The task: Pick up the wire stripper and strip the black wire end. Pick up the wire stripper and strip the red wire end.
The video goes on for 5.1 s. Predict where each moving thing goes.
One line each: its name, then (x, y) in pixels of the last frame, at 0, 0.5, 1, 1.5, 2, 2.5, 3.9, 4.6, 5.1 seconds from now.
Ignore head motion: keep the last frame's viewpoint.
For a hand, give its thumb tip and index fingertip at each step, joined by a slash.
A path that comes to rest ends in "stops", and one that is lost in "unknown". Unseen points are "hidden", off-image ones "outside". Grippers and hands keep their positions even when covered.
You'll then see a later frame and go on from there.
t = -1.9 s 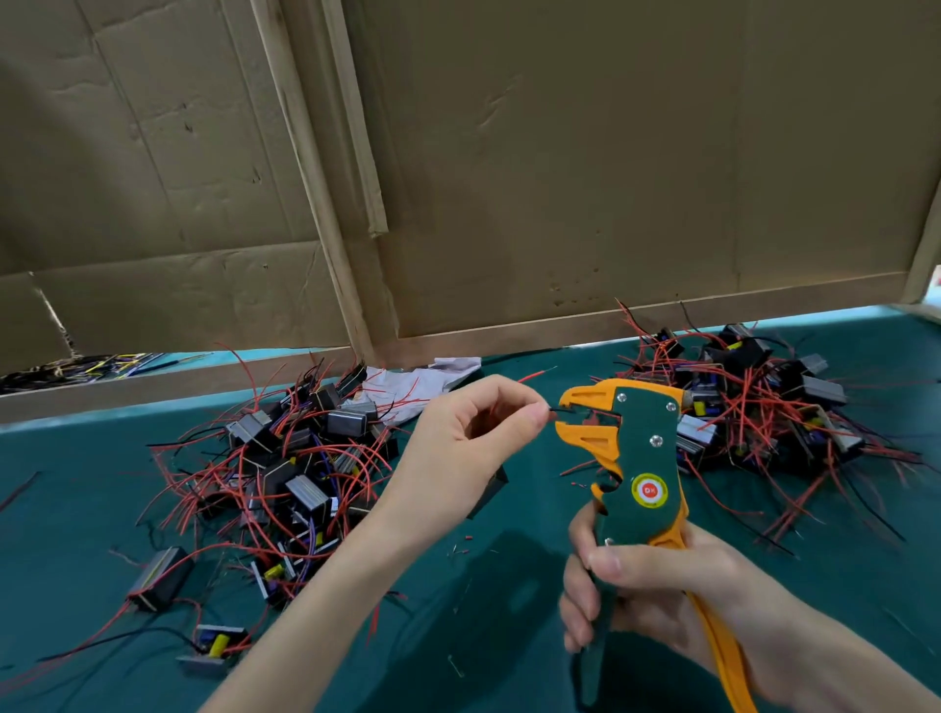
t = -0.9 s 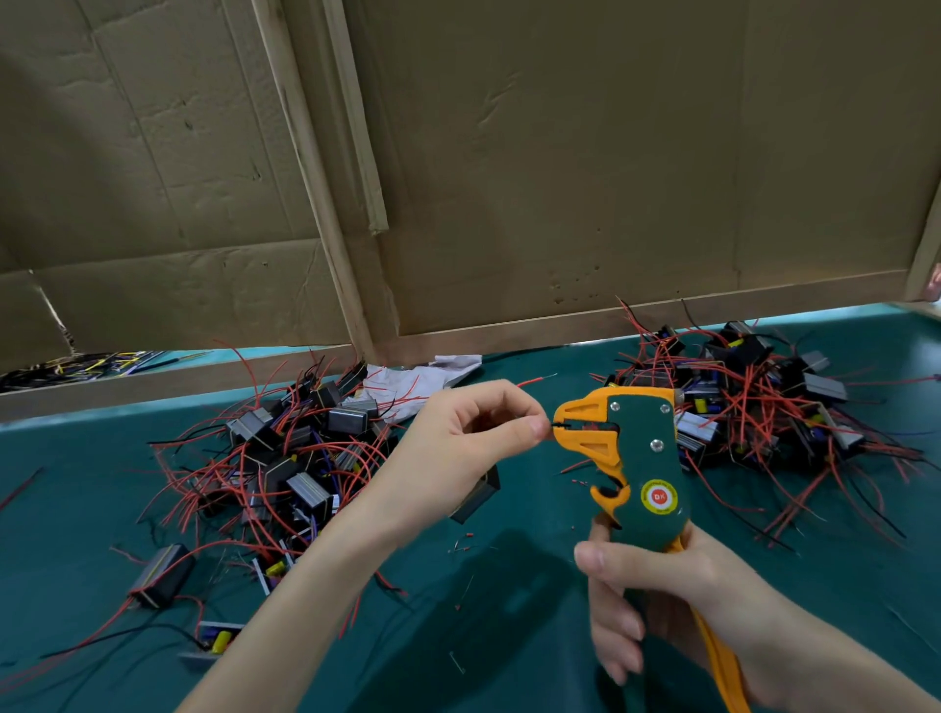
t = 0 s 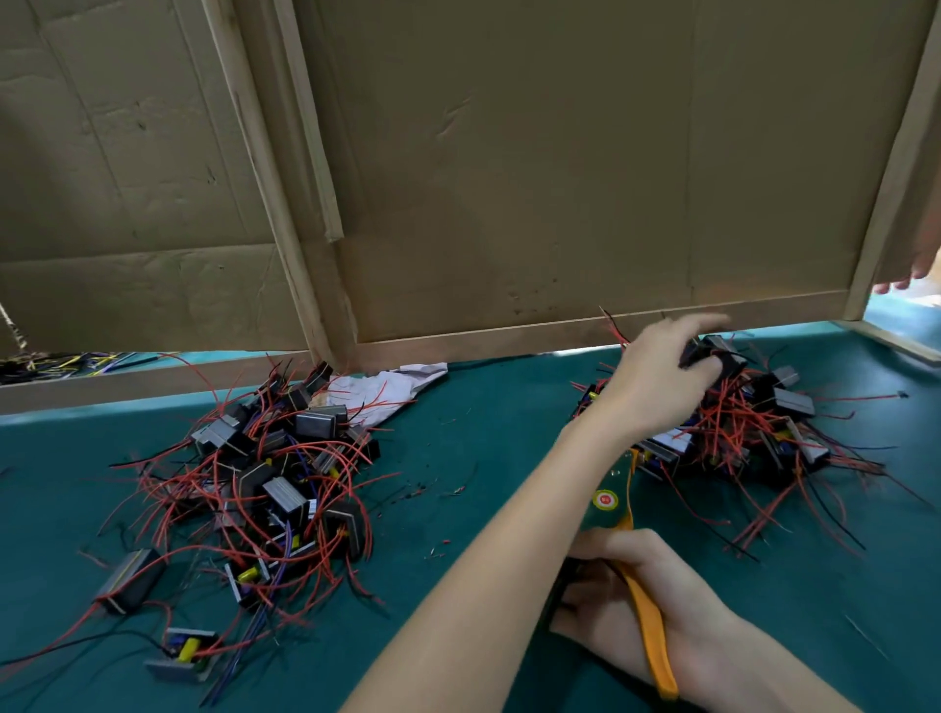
green and orange wire stripper: (607, 500) (595, 501) (598, 498) (628, 482) (618, 490) (615, 484) (600, 509) (606, 501) (601, 516)
small black module with wires: (700, 354) (636, 356) hidden hidden hidden hidden hidden hidden hidden
small black module with wires: hidden hidden (401, 352) (473, 487) (484, 490) (474, 470) (441, 495) (451, 480) (455, 510)
left hand: (707, 359)/(716, 321) (327, 421)/(341, 411) (412, 361)/(395, 344) (500, 499)/(495, 483) (516, 482)/(516, 463) (494, 418)/(505, 412) (504, 468)/(512, 479) (505, 450)/(502, 442) (512, 464)/(510, 454)
right hand: (548, 582)/(525, 552) (540, 571)/(534, 549) (547, 566)/(540, 547) (575, 535)/(566, 513) (565, 536)/(556, 525) (558, 543)/(552, 530) (528, 585)/(588, 618) (554, 590)/(553, 568) (548, 595)/(553, 587)

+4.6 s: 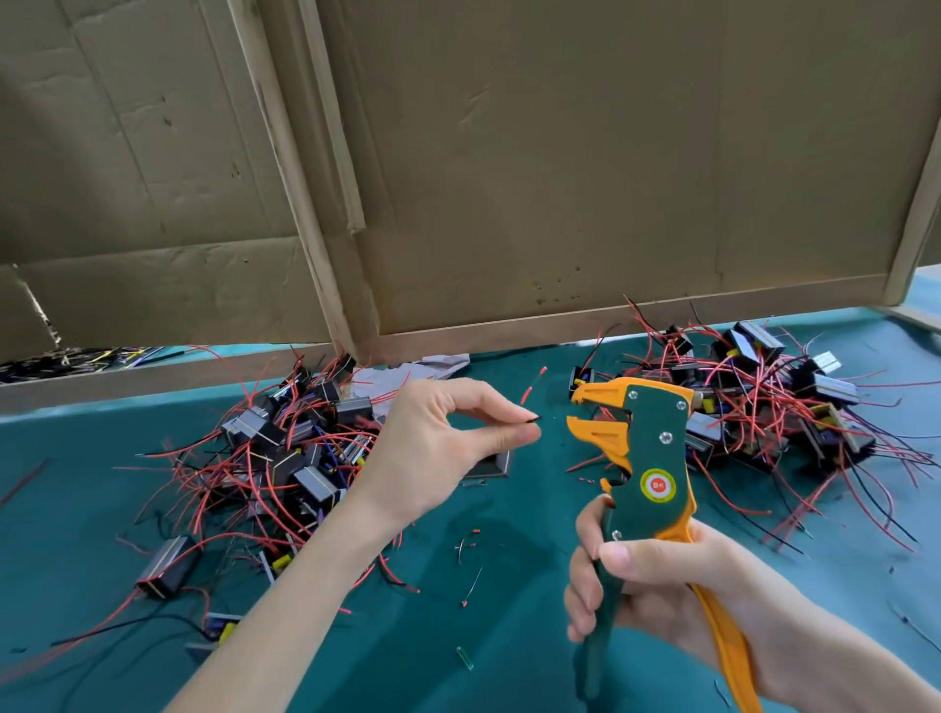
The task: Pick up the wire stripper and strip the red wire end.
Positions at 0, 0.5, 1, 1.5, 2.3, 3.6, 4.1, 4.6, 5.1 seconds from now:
green and orange wire stripper: (651, 482) (646, 498) (646, 494) (640, 487) (632, 486) (647, 475) (658, 465) (662, 473) (660, 483)
small black module with wires: (490, 463) (494, 493) (492, 497) (657, 284) hidden hidden hidden hidden hidden
small black module with wires: hidden hidden hidden hidden hidden (488, 382) (459, 426) (464, 452) (465, 456)
left hand: (543, 433)/(540, 425) (550, 447)/(549, 436) (539, 453)/(540, 447) (637, 282)/(641, 272) (394, 440)/(377, 419) (495, 364)/(462, 313) (504, 360)/(505, 362) (568, 404)/(561, 405) (562, 420)/(564, 418)
right hand: (603, 569)/(595, 550) (595, 575)/(597, 569) (650, 553)/(673, 592) (592, 557)/(575, 534) (595, 562)/(576, 539) (593, 526)/(582, 519) (597, 518)/(588, 512) (599, 546)/(594, 535) (596, 556)/(614, 563)

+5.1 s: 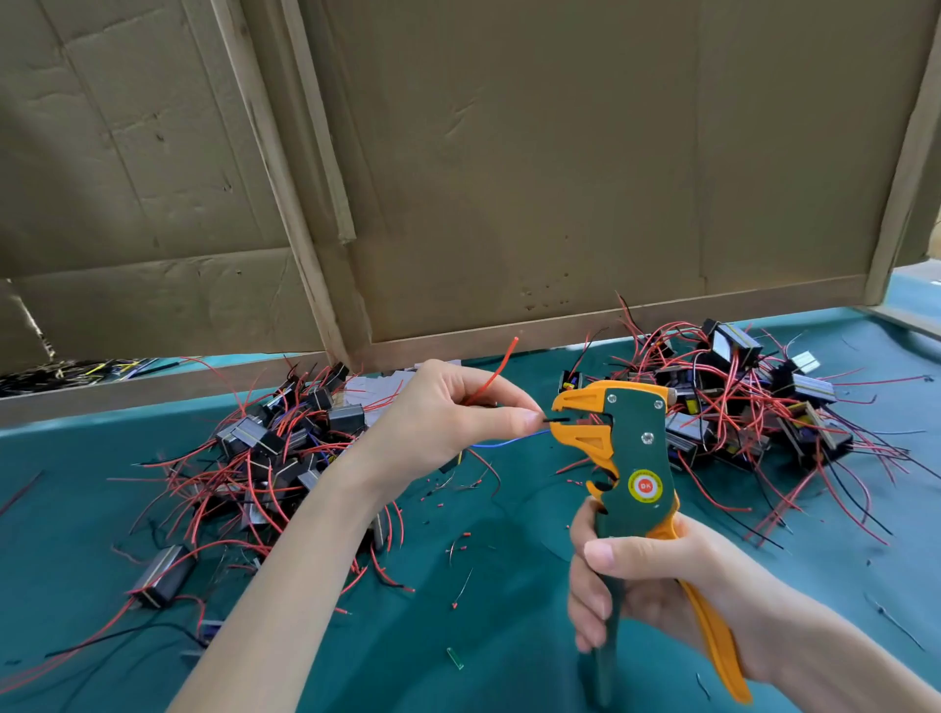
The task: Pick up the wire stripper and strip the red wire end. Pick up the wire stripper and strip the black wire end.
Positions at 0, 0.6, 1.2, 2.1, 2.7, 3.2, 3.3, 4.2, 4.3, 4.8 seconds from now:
green and orange wire stripper: (638, 482) (649, 469) (647, 477) (609, 502) (621, 492) (613, 493) (612, 493) (613, 491) (616, 487) (650, 465)
small black module with wires: (448, 460) (453, 433) (435, 479) (403, 490) (724, 316) (732, 352) stops
small black module with wires: (347, 419) (347, 419) (347, 419) (347, 419) (347, 419) (346, 420) (347, 423) (355, 377) (400, 349) (491, 476)
left hand: (546, 424)/(546, 422) (501, 363)/(531, 381) (541, 406)/(571, 413) (501, 442)/(518, 467) (719, 339)/(654, 202) (340, 431)/(350, 401) (341, 435)/(345, 406) (382, 365)/(373, 358) (407, 339)/(403, 335) (497, 455)/(488, 451)
right hand: (577, 554)/(596, 560) (582, 541)/(581, 524) (583, 551)/(582, 534) (560, 568)/(571, 593) (583, 574)/(536, 528) (558, 557)/(553, 540) (558, 560)/(553, 541) (560, 560)/(552, 540) (567, 551)/(557, 532) (591, 516)/(590, 491)

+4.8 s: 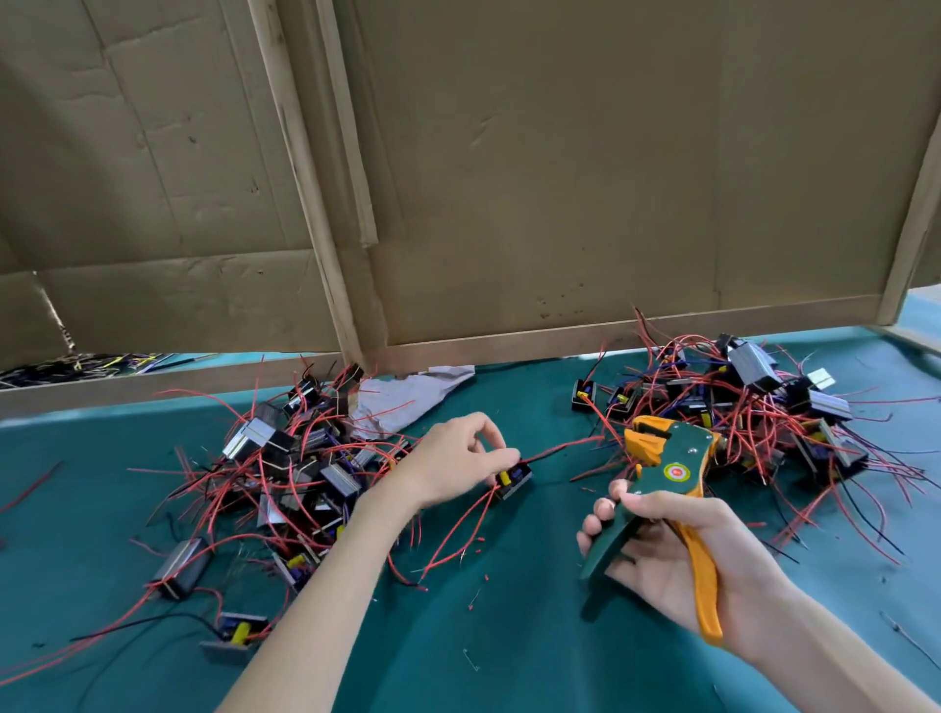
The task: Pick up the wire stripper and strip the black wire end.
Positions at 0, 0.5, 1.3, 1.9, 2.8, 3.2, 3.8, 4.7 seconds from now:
green and orange wire stripper: (672, 473) (675, 472) (655, 476) (656, 490) (663, 473) (659, 485) (660, 498) (657, 481)
small black module with wires: (512, 479) (532, 478) (511, 475) (504, 486) (505, 493) (508, 488) (491, 487) hidden
left hand: (513, 460)/(505, 455) (552, 471)/(560, 471) (561, 403)/(560, 410) (564, 428)/(569, 435) (554, 403)/(548, 430) (569, 410)/(582, 435) (557, 433)/(567, 453) unknown
right hand: (613, 522)/(610, 498) (621, 511)/(612, 497) (599, 539)/(591, 531) (590, 552)/(604, 557) (607, 530)/(608, 528) (604, 565)/(607, 553) (594, 579)/(624, 588) (594, 527)/(594, 517)

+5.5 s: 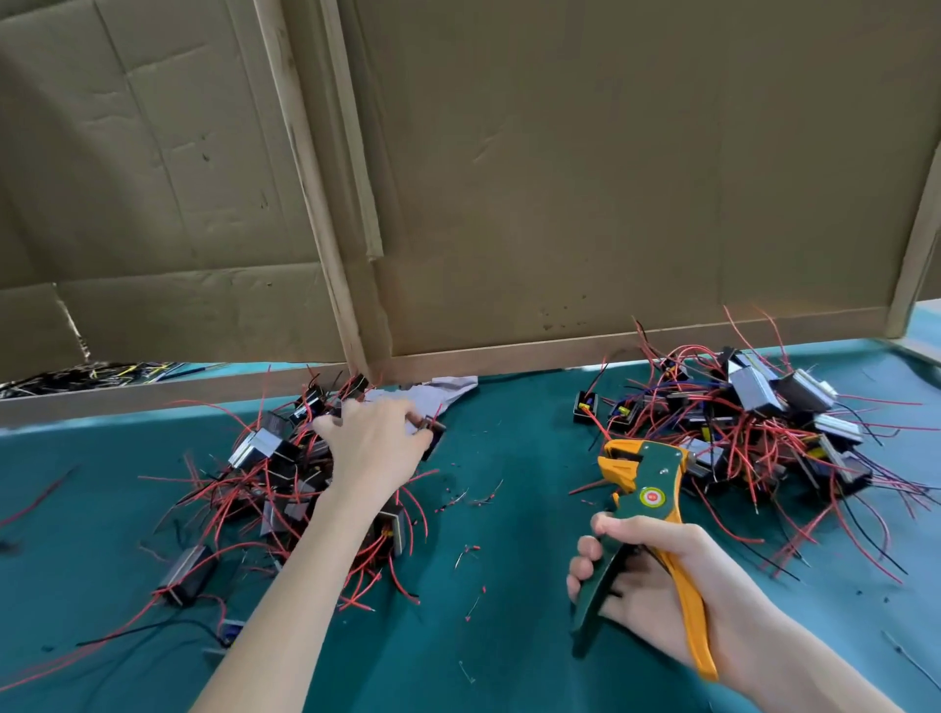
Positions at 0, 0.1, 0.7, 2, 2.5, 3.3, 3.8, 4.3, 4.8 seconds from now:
green and orange wire stripper: (648, 497) (648, 496) (656, 480) (639, 528) (638, 534) (648, 504) (639, 519) (639, 529) (640, 528)
small black module with wires: (428, 434) (440, 403) (515, 438) (485, 464) (479, 470) (497, 421) (505, 438) (496, 443) (497, 445)
left hand: (423, 419)/(420, 419) (433, 396)/(429, 393) (526, 404)/(543, 417) (546, 479)/(542, 486) (535, 477)/(533, 487) (540, 422)/(545, 426) (555, 451)/(555, 461) (548, 464)/(546, 469) (554, 465)/(551, 475)
right hand: (592, 542)/(593, 534) (595, 542)/(592, 536) (601, 538)/(596, 526) (585, 631)/(589, 613) (577, 634)/(595, 627) (585, 580)/(584, 571) (575, 603)/(579, 593) (580, 603)/(588, 605) (576, 608)/(588, 608)

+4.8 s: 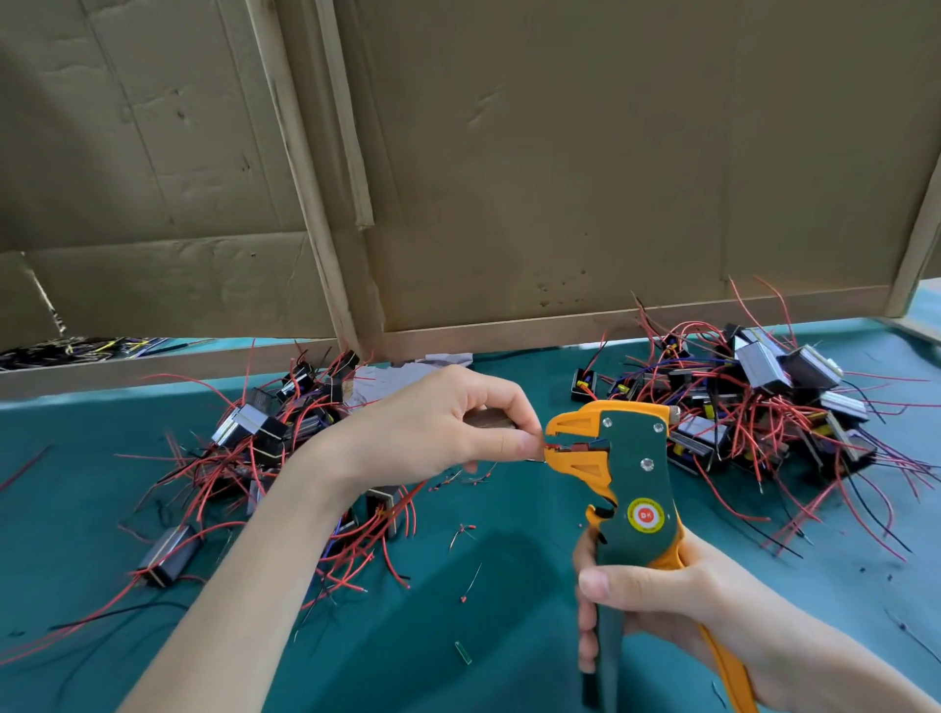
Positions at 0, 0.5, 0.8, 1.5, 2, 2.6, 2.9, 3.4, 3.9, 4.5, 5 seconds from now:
green and orange wire stripper: (640, 510) (636, 514) (644, 522) (685, 457) (660, 466) (657, 467) (646, 467) (641, 471) (640, 476) (645, 473) (647, 472)
small black module with wires: (487, 422) (484, 424) (480, 425) (576, 362) (596, 398) (714, 319) hidden hidden hidden hidden hidden
small black module with wires: (240, 426) (240, 426) (240, 426) (240, 426) (240, 426) (240, 426) (240, 426) (277, 420) (313, 414) (431, 462) (461, 462)
left hand: (548, 444)/(545, 454) (542, 449)/(538, 461) (540, 455)/(535, 461) (572, 367)/(580, 366) (587, 400)/(600, 402) (732, 298)/(703, 312) (446, 370)/(457, 338) (243, 373)/(201, 347) (331, 420)/(302, 354) (450, 424)/(474, 405) (441, 467)/(469, 430)
right hand: (570, 595)/(583, 594) (570, 601)/(577, 596) (563, 615)/(591, 608) (619, 529)/(593, 503) (582, 518)/(583, 508) (600, 525)/(581, 512) (586, 563)/(579, 521) (583, 526)/(572, 520) (581, 531)/(571, 526) (586, 527)/(578, 517) (587, 531)/(582, 517)

